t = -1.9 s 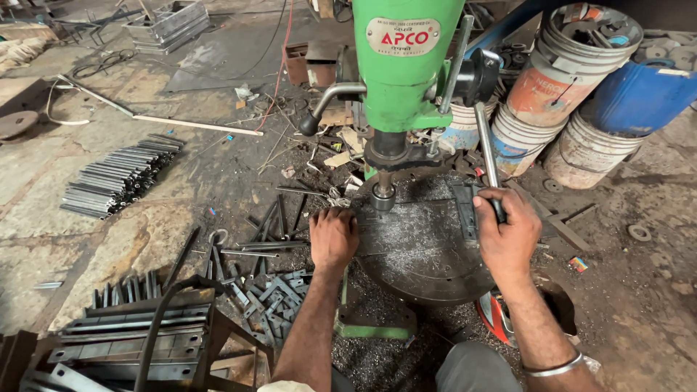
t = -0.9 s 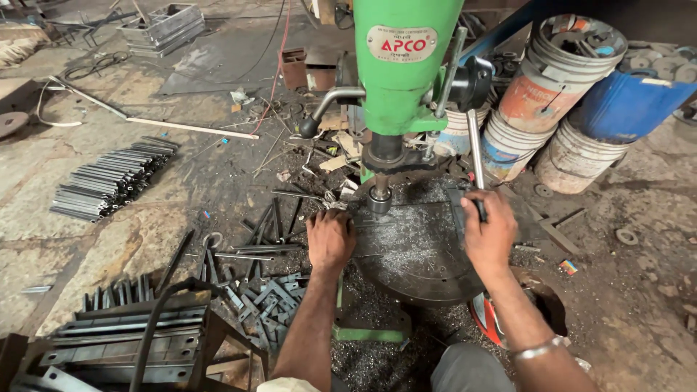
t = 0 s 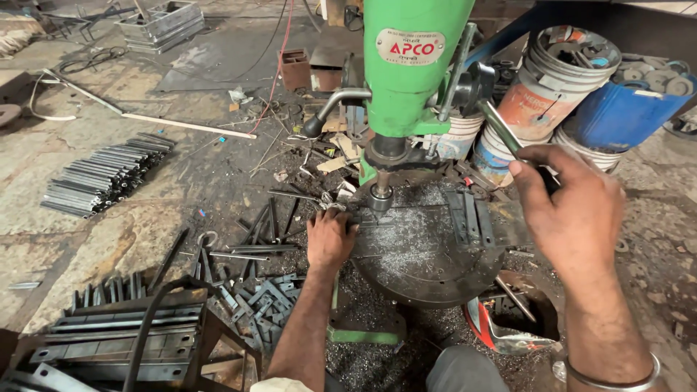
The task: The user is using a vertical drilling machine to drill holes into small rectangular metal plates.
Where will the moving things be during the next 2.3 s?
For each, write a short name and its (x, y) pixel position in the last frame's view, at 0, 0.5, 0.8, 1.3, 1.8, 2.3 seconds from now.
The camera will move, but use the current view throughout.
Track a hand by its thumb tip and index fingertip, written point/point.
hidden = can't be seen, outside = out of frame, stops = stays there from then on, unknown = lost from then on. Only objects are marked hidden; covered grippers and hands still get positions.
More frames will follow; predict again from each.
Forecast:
steel drill feed lever with black grip: (514, 145) (510, 149) (501, 151) (507, 144) (507, 144) (513, 152)
right hand: (516, 166)/(527, 153) (505, 175)/(518, 161) (495, 181)/(509, 172) (504, 172)/(513, 165) (504, 169)/(514, 161) (509, 176)/(523, 168)

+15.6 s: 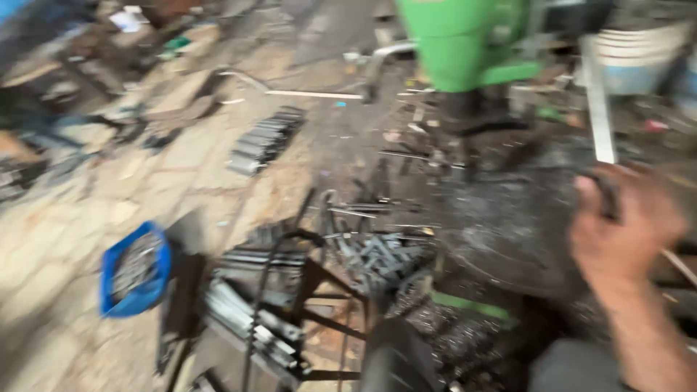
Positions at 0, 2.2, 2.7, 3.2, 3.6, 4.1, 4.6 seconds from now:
steel drill feed lever with black grip: (601, 125) hidden hidden hidden (577, 101) (631, 118) (626, 108)
flat rectangular metal plate: hidden hidden hidden hidden (460, 187) (486, 201) (482, 217)

